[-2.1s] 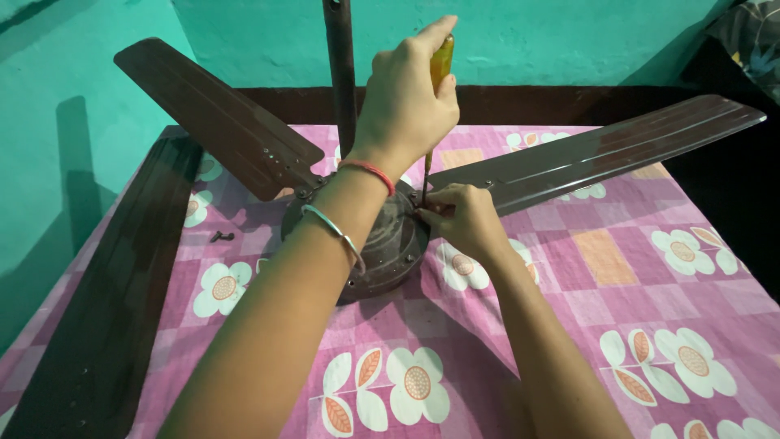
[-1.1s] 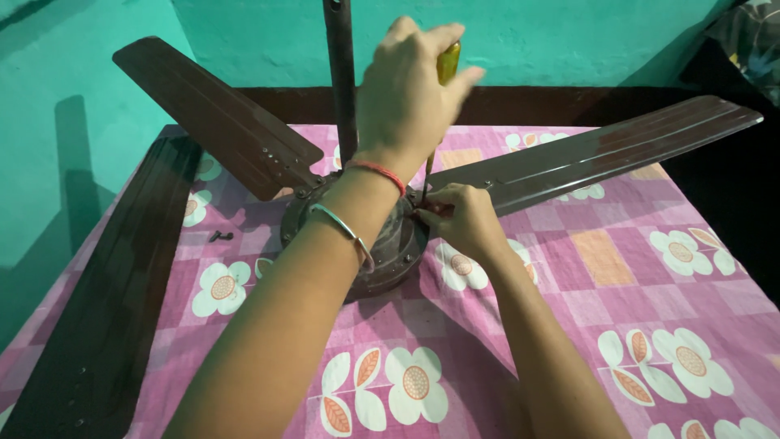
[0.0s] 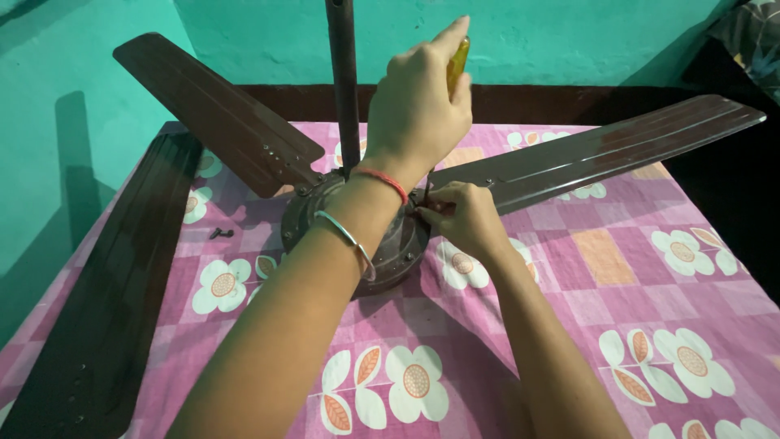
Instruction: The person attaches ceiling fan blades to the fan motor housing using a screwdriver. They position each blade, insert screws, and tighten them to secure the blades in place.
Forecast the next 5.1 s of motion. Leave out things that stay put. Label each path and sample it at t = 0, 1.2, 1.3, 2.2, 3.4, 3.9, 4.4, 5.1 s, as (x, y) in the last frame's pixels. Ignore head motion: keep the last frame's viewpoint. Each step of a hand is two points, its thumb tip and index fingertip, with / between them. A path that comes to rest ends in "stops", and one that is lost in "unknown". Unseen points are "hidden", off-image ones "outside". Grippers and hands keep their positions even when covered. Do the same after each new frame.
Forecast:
left hand: (469, 73)/(464, 14) (473, 75)/(476, 9) (469, 77)/(463, 17) (461, 86)/(458, 16) (466, 81)/(472, 7) (478, 79)/(475, 26) (469, 75)/(470, 10) (477, 89)/(470, 28)

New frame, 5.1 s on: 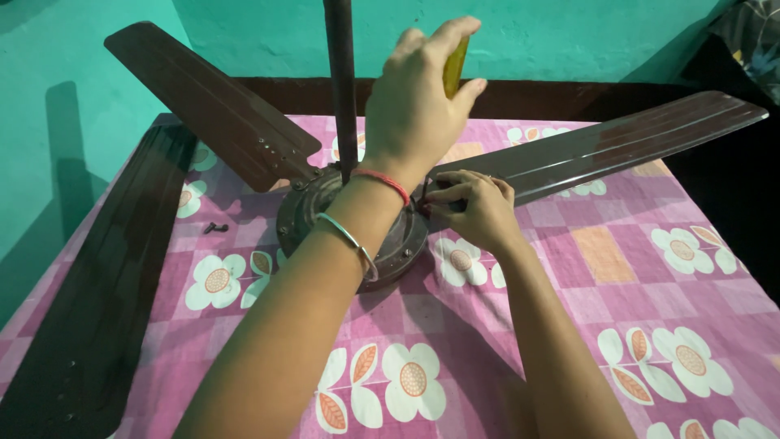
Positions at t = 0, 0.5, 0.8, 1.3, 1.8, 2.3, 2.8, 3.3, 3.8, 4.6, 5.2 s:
yellow-handled screwdriver: (447, 105) (444, 105) (449, 107) (441, 109) (451, 109) (448, 107) (427, 109) (411, 114) (382, 299) (378, 323) (378, 323)
brown ceiling fan motor with downrod and blades: (352, 222) (352, 222) (352, 222) (352, 222) (352, 222) (352, 222) (353, 222) (357, 222) (359, 215) (366, 212) (372, 210)
left hand: (476, 85)/(468, 23) (461, 75)/(481, 6) (469, 77)/(479, 2) (465, 67)/(460, 29) (475, 72)/(478, 17) (475, 67)/(476, 16) (447, 92)/(437, 22) (434, 87)/(418, 13) (365, 300)/(346, 292) (301, 224)/(301, 206) (309, 199)/(299, 173)
right hand: (431, 213)/(428, 201) (432, 213)/(428, 201) (433, 213)/(428, 200) (433, 213)/(428, 201) (435, 212)/(430, 200) (441, 213)/(428, 200) (441, 224)/(436, 190) (454, 220)/(435, 193) (441, 202)/(432, 185) (436, 226)/(426, 210) (434, 216)/(430, 208)

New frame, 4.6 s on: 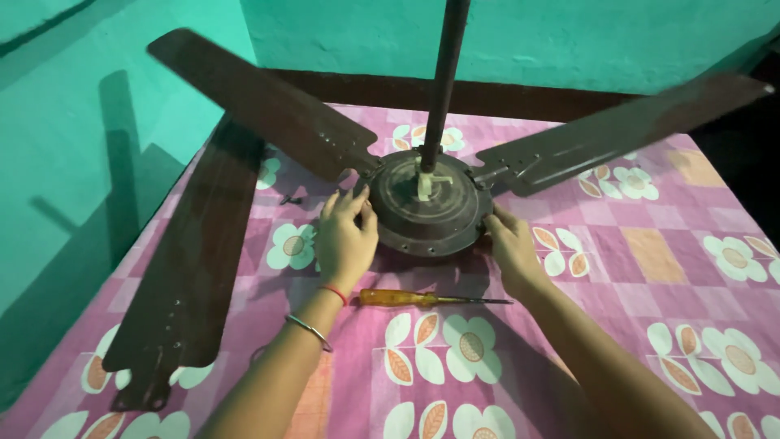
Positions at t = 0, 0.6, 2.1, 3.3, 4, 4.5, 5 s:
brown ceiling fan motor with downrod and blades: (428, 199) (435, 197) (414, 192) (432, 197) stops
dark brown fan blade: (199, 244) (199, 244) (199, 244) (120, 240) (503, 123) (596, 193) (635, 223)
left hand: (369, 206)/(368, 189) (380, 182)/(370, 159) (304, 211)/(293, 221) (180, 264)/(51, 226) (422, 248)/(425, 83) (558, 230)/(585, 193) (584, 242)/(598, 209)
right hand: (489, 218)/(478, 203) (488, 208)/(483, 200) (444, 204)/(470, 165) (296, 211)/(252, 164) (429, 217)/(465, 48) (590, 248)/(621, 141) (647, 252)/(628, 179)

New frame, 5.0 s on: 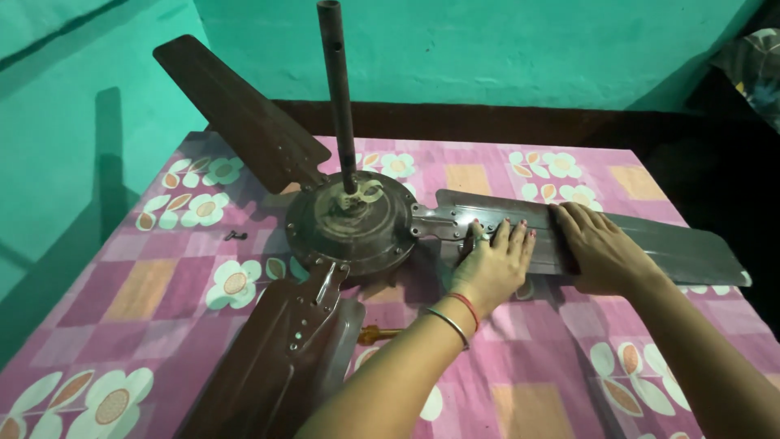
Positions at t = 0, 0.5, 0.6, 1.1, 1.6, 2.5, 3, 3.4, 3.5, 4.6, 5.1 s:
yellow-handled screwdriver: (392, 334) (392, 334) (392, 334) (392, 334) (392, 334) (392, 334) (392, 334) (392, 334) (392, 334) (392, 334) (424, 326)
dark brown fan blade: (573, 241) (569, 226) (568, 221) (563, 217) (568, 222) (577, 223) stops
small dark screw: (241, 237) (241, 237) (241, 237) (241, 237) (241, 237) (246, 237) (249, 237) (250, 241) (248, 243) (417, 212) (428, 208)
left hand: (517, 263)/(529, 230) (507, 243)/(514, 210) (506, 241)/(511, 207) (413, 237)/(410, 194) (407, 244)/(402, 206) (225, 215)/(234, 204) (231, 277)/(244, 233) (231, 277)/(234, 247) (231, 274)/(234, 247) (386, 282)/(375, 278) (405, 356)/(409, 331)
right hand: (579, 271)/(556, 199) (577, 250)/(559, 198) (575, 246)/(559, 195) (489, 261)/(474, 195) (486, 262)/(460, 206) (348, 253)/(324, 229) (287, 262)/(262, 245) (268, 252)/(255, 239) (259, 251)/(248, 244) (423, 227)/(419, 208) (433, 210)/(439, 201)

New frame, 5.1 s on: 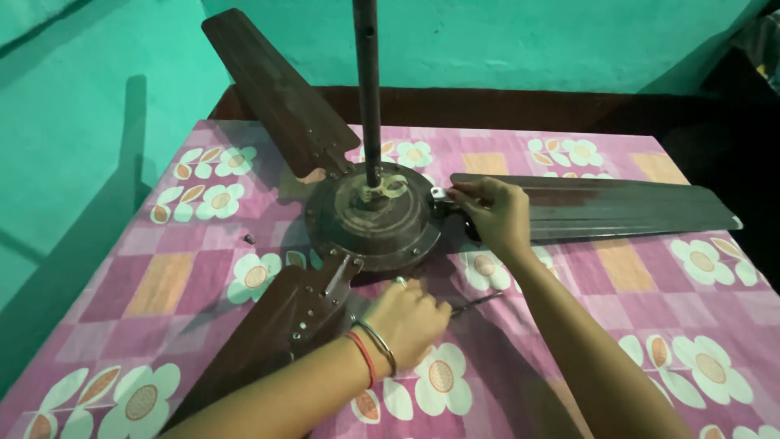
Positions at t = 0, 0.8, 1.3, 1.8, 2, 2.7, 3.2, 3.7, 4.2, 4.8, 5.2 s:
yellow-handled screwdriver: (446, 313) (446, 319) (433, 290) (429, 296) (410, 275) (389, 125) (435, 82) (447, 112) (439, 99) (445, 105) (452, 102)
left hand: (427, 343)/(431, 318) (424, 339)/(430, 319) (430, 307)/(425, 293) (427, 309)/(429, 285) (409, 281)/(409, 269) (405, 118)/(364, 46) (454, 72)/outside (465, 107)/(450, 36) (468, 82)/(440, 15) (473, 97)/(445, 28) (474, 92)/(457, 18)
right hand: (454, 194)/(460, 186) (447, 195)/(442, 185) (440, 193)/(441, 187) (440, 192)/(444, 189) (439, 192)/(443, 189) (440, 190)/(441, 176) (441, 191)/(440, 187) stops

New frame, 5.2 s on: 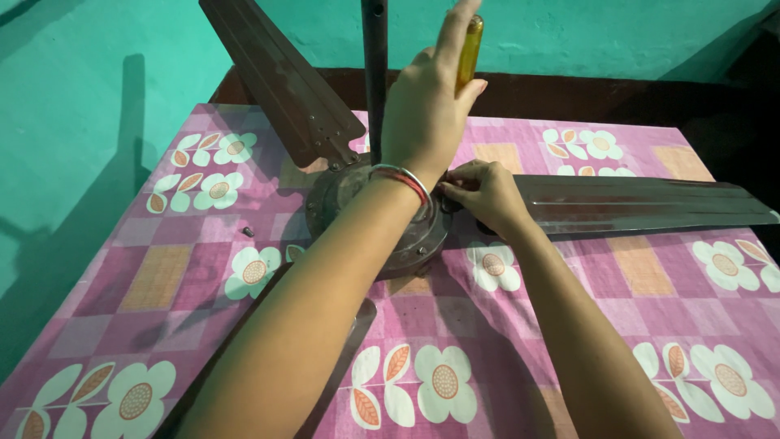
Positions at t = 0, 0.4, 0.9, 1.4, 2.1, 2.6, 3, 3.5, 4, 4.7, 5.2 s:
yellow-handled screwdriver: (462, 93) (475, 90) (468, 89) (480, 86) (488, 84) (479, 85) stops
left hand: (485, 82)/outside (486, 72)/outside (480, 69)/outside (470, 82)/outside (489, 79)/outside (493, 72)/(497, 5) (486, 75)/(490, 2) (484, 72)/outside (480, 78)/(482, 8) (494, 66)/outside (495, 66)/outside

